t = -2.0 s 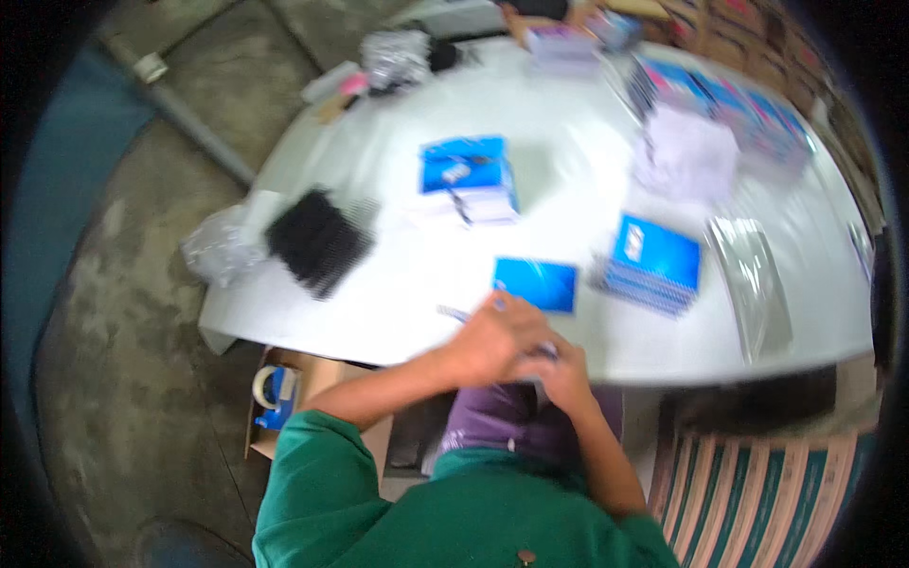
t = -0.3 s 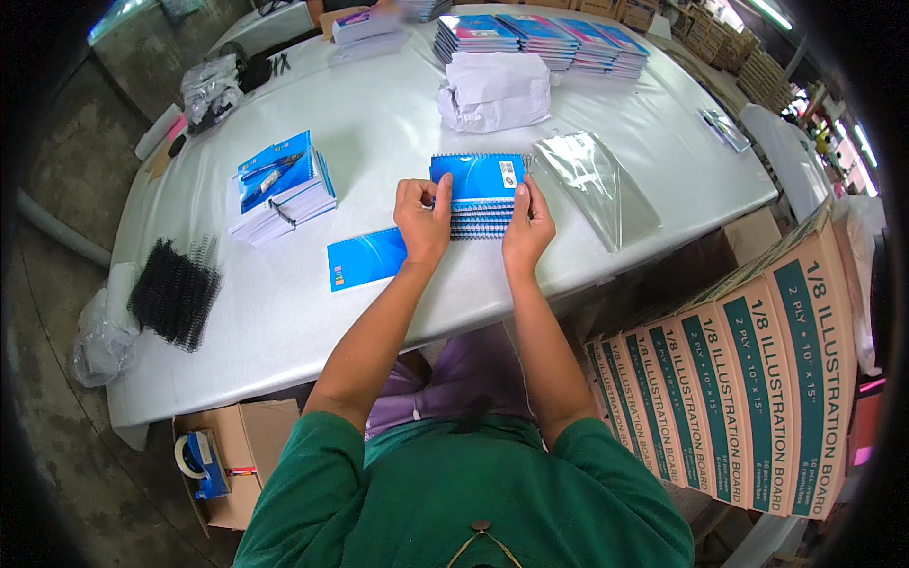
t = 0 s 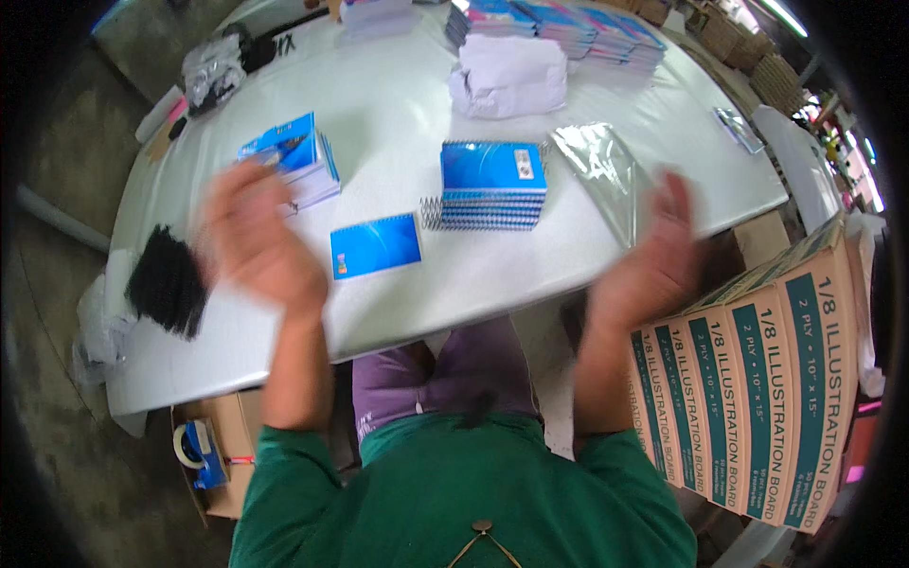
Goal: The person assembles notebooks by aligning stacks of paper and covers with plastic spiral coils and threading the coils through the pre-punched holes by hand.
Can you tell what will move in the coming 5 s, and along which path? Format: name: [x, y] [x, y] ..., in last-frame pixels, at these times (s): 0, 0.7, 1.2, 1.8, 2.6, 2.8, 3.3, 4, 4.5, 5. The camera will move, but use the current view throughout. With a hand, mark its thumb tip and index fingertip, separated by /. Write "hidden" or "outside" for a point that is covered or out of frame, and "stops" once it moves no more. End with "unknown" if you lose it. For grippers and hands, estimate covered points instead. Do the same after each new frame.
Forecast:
blue spiral notebook: [375, 246] [375, 246] [375, 246] [375, 246] [443, 352] [423, 299] [415, 281] [413, 280] [411, 277] [423, 273]
black spiral coil: hidden hidden hidden hidden hidden hidden hidden hidden [213, 270] [294, 277]

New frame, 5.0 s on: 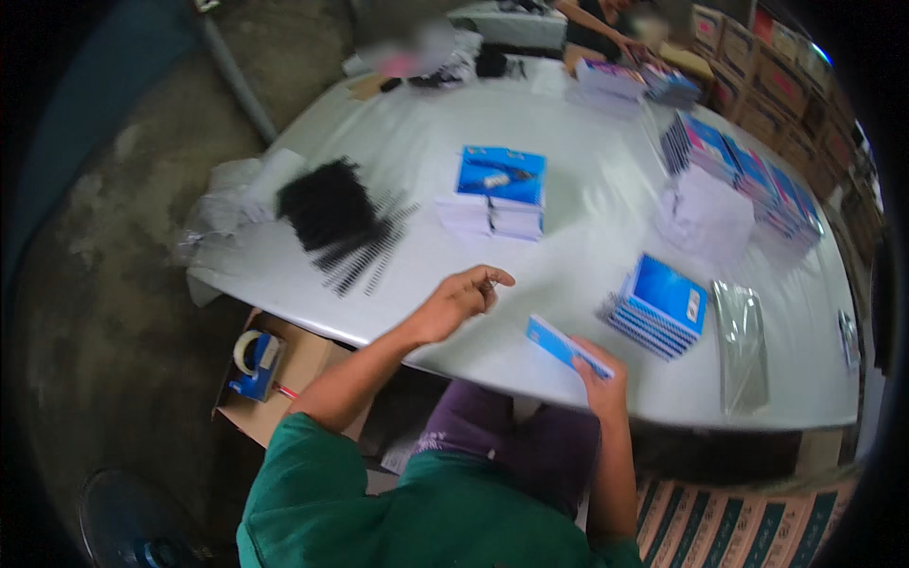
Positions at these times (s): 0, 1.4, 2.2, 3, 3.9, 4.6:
blue spiral notebook: [567, 349] [566, 346] [542, 376] [530, 382] [541, 352] [538, 351]
black spiral coil: [483, 294] [507, 298] [481, 308] [486, 330] [532, 337] [534, 340]
left hand: [492, 295]/[508, 297] [528, 309]/[525, 306] [513, 374]/[505, 297] [505, 424]/[515, 366] [555, 384]/[579, 364] [556, 377]/[571, 366]
right hand: [575, 358]/[574, 341] [573, 357]/[571, 338] [548, 383]/[545, 360] [531, 390]/[531, 364] [541, 367]/[551, 344] [541, 366]/[551, 338]

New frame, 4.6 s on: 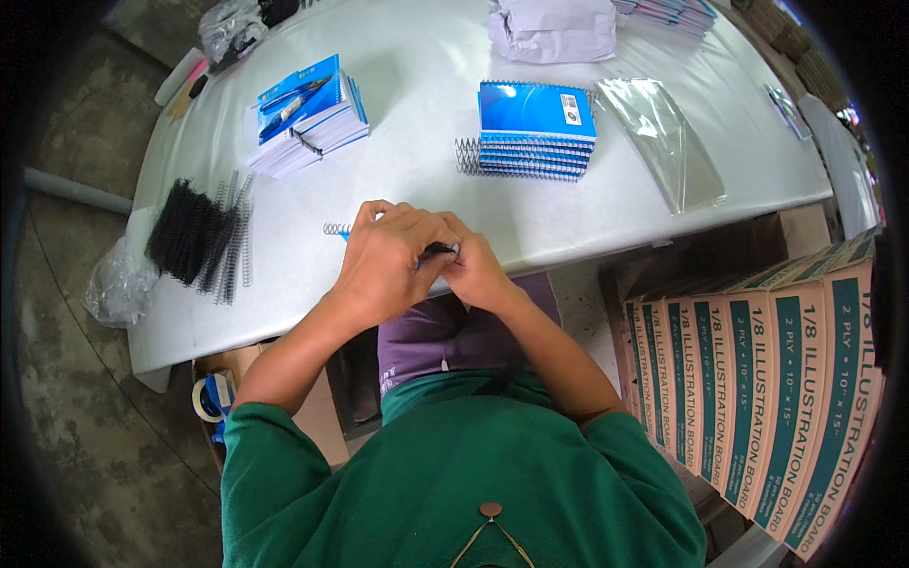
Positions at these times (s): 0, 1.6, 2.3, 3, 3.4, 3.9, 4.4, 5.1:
blue spiral notebook: [405, 246] [532, 129] stops
black spiral coil: [386, 239] [532, 159] stops
stack of unbound blue notebooks: [328, 99] [328, 99] [328, 99] [328, 99] [328, 99] [337, 99] [345, 88] [343, 89]
blue notebook with lined pages: hidden hidden hidden hidden [322, 94] [330, 92] [337, 79] [334, 80]
blue-handled pliers: [295, 94] [295, 94] [298, 98] [298, 100] [277, 111] stops
blue and white pen: [288, 109] [288, 109] [288, 113] [287, 116] [270, 129] stops
left hand: [441, 262]/[448, 243] [468, 122]/[482, 116] [313, 118]/[315, 108] [288, 122]/[282, 112] [281, 122]/[271, 125] [280, 131]/[266, 128] stops
right hand: [429, 257]/[421, 223] [586, 152]/[587, 133] [586, 191]/[637, 166] [519, 218]/[562, 179] [378, 170]/[392, 123] [366, 141]/[393, 88] [341, 154]/[398, 84] [349, 144]/[394, 83]

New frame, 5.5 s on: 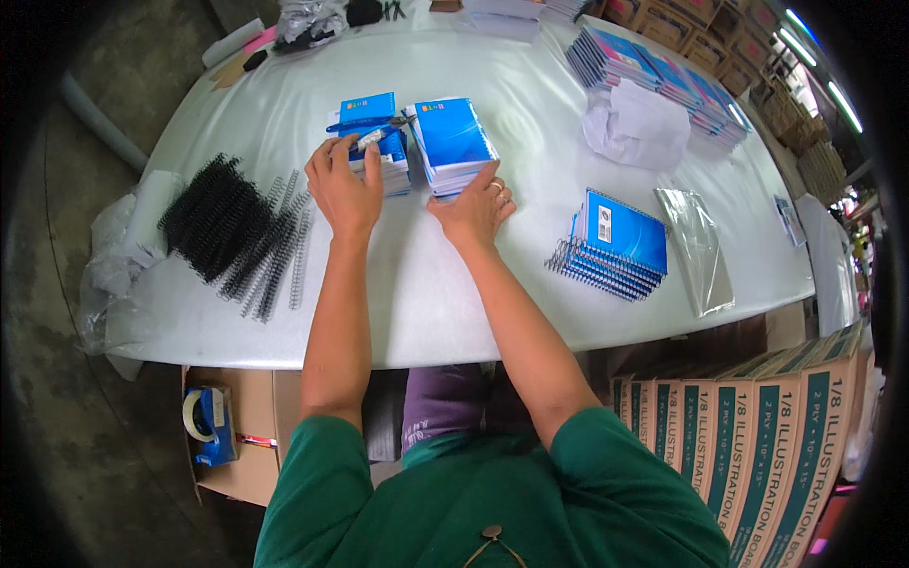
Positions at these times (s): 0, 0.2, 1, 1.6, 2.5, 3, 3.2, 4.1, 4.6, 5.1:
stack of unbound blue notebooks: [452, 143] [469, 176] [546, 294] [562, 262] [567, 272] stops
blue notebook with lined pages: [453, 132] [473, 165] [569, 292] [585, 259] [606, 273] [603, 269] [614, 273] [620, 270] [595, 285] [504, 345]
left hand: [374, 150]/[354, 137] [375, 147]/[350, 133] [507, 278]/[479, 237] [535, 263]/[478, 217] [554, 272]/[547, 261] [553, 262]/[546, 261] [547, 258]/[545, 257] [539, 263]/[539, 258] [508, 282]/[483, 220] [444, 339]/[457, 316]
right hand: [434, 203]/[501, 162] [449, 235]/[517, 199] [550, 349]/[570, 284] [582, 317]/[580, 260] [634, 319]/[619, 290] [617, 303]/[619, 277] [621, 310]/[619, 275] [673, 263]/[654, 230] [615, 303]/[641, 235] [506, 354]/[503, 327]

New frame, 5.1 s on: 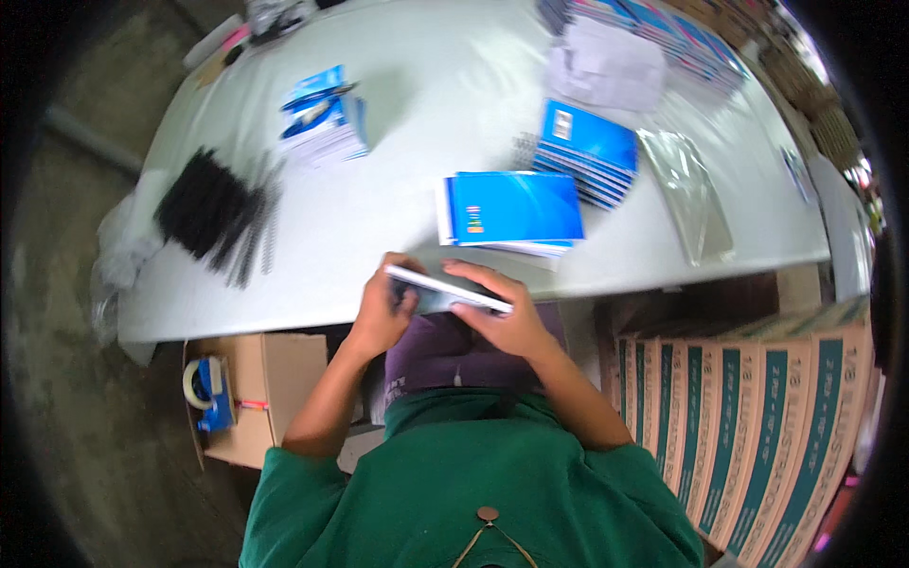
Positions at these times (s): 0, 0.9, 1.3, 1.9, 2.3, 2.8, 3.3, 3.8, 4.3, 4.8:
blue notebook with lined pages: [447, 291] [474, 267] stops
bunch of black spiral coils: hidden [255, 220] [272, 208] [266, 210] [276, 209] [269, 209] [270, 205] [273, 217] [290, 222] [289, 232]
left hand: [407, 292]/[416, 267] [297, 199]/[285, 195] [311, 216]/[272, 194] [283, 223]/[244, 209] [299, 235]/[244, 214] [287, 235]/[231, 213] [292, 236]/[231, 206] [292, 244]/[232, 207] [318, 216]/[254, 197] [320, 221]/[262, 206]
right hand: [463, 303]/[456, 275] [487, 279]/[474, 257] [485, 280]/[475, 259] [487, 278]/[477, 258] [488, 278]/[478, 258] [488, 279]/[478, 258] [488, 278]/[478, 258] [491, 277]/[484, 256] [495, 274]/[489, 252] [490, 277]/[481, 257]

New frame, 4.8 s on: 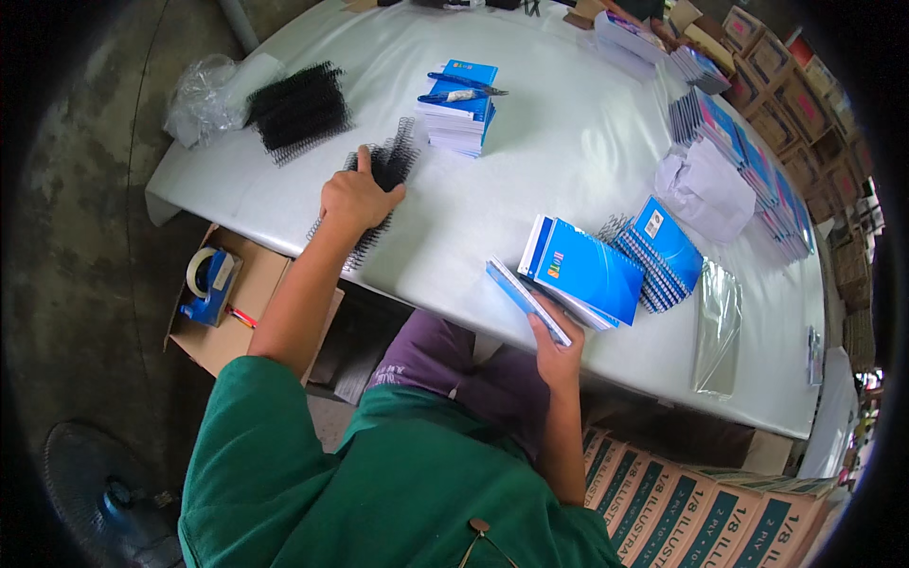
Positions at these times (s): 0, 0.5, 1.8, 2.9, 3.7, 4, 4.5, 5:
blue notebook with lined pages: [527, 301] [519, 304] [527, 303] [500, 312] [490, 327] [485, 319] [479, 315] [474, 296]
bunch of black spiral coils: [374, 185] [448, 181] [456, 185] stops
black spiral coil: hidden hidden [457, 257] [441, 246] [441, 263] [449, 274] [457, 268] [467, 278]
left hand: [403, 191]/[357, 148] [428, 184]/[377, 162] [468, 252]/[455, 262] [476, 277]/[497, 230] [452, 365]/[463, 287] [455, 362]/[476, 305] [484, 361]/[494, 311] [500, 328]/[520, 310]
right hand: [531, 317]/[532, 296] [523, 319]/[523, 297] [533, 317]/[535, 293] [507, 321]/[508, 294] [496, 326]/[495, 302] [493, 325]/[495, 293] [478, 326]/[484, 289] [474, 314]/[482, 287]

